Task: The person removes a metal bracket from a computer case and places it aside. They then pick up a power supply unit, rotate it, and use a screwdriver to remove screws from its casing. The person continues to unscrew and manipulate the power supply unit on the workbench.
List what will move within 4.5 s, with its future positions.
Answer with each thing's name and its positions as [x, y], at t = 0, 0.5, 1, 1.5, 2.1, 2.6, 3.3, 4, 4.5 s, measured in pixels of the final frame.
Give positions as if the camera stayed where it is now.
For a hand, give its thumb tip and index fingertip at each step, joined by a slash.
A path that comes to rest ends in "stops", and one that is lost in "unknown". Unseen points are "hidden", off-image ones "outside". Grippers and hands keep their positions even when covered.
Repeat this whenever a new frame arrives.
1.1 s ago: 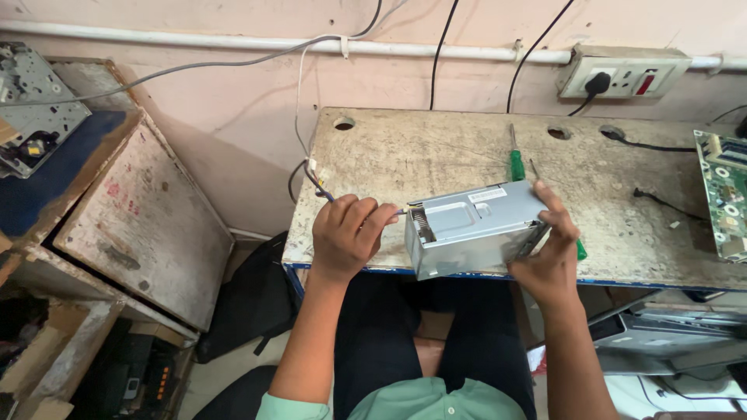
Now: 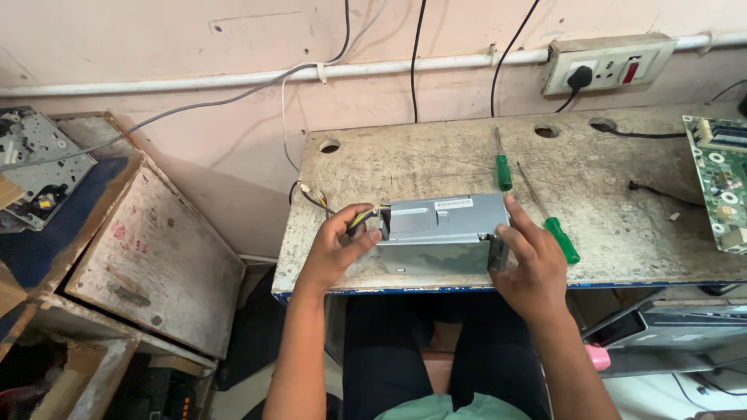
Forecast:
gray metal power supply unit with cables: [444, 233] [444, 236] [445, 234] [442, 226] [429, 217] [445, 214] [463, 210] stops
long green-handled screwdriver: [549, 217] [549, 217] [549, 217] [549, 217] [549, 217] [555, 217] [480, 314] [467, 309] [452, 302]
left hand: [379, 236]/[378, 215] [407, 283]/[383, 196] [396, 257]/[380, 204] [398, 256]/[375, 217] [383, 247]/[362, 225] [423, 256]/[400, 244] [443, 247]/[425, 241] [435, 251]/[426, 239] [439, 254]/[430, 243]
right hand: [500, 255]/[505, 230] [497, 257]/[507, 232] [499, 264]/[509, 219] [495, 248]/[508, 179] [492, 224]/[499, 172] [546, 230]/[559, 211] [484, 338]/[490, 320] [468, 327]/[474, 312] [448, 321]/[458, 306]

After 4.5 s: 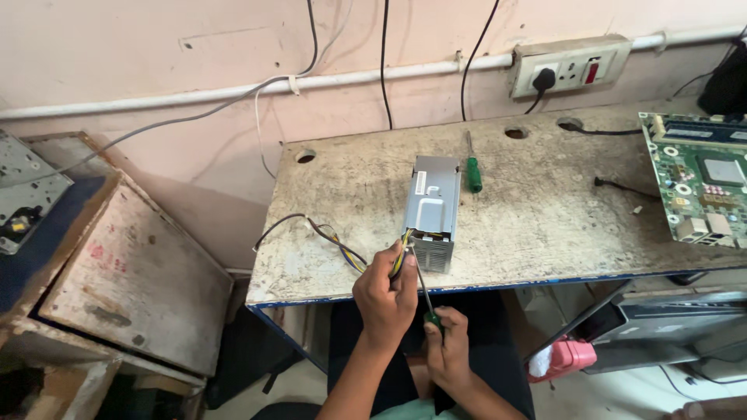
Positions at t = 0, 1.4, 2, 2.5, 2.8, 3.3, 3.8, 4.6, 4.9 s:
gray metal power supply unit with cables: [432, 211] [447, 214] [446, 214] [449, 215] [443, 214] [435, 211] stops
long green-handled screwdriver: [428, 304] [461, 312] [478, 305] [458, 323] [439, 319] [404, 315] [386, 314] [367, 299] [374, 303]
left hand: [410, 257]/[401, 246] [447, 282]/[419, 222] [453, 272]/[419, 210] [495, 301]/[422, 246] [495, 281]/[403, 232] [464, 262]/[399, 223] [457, 255]/[407, 222] [450, 252]/[401, 235] [460, 253]/[403, 239]
right hand: [428, 324]/[437, 309] [464, 329]/[457, 320] [488, 335]/[519, 333] [459, 382]/[470, 388] [443, 386]/[434, 381] [393, 381]/[383, 374] [354, 389]/[371, 374] [320, 376]/[360, 364] [326, 376]/[363, 363]

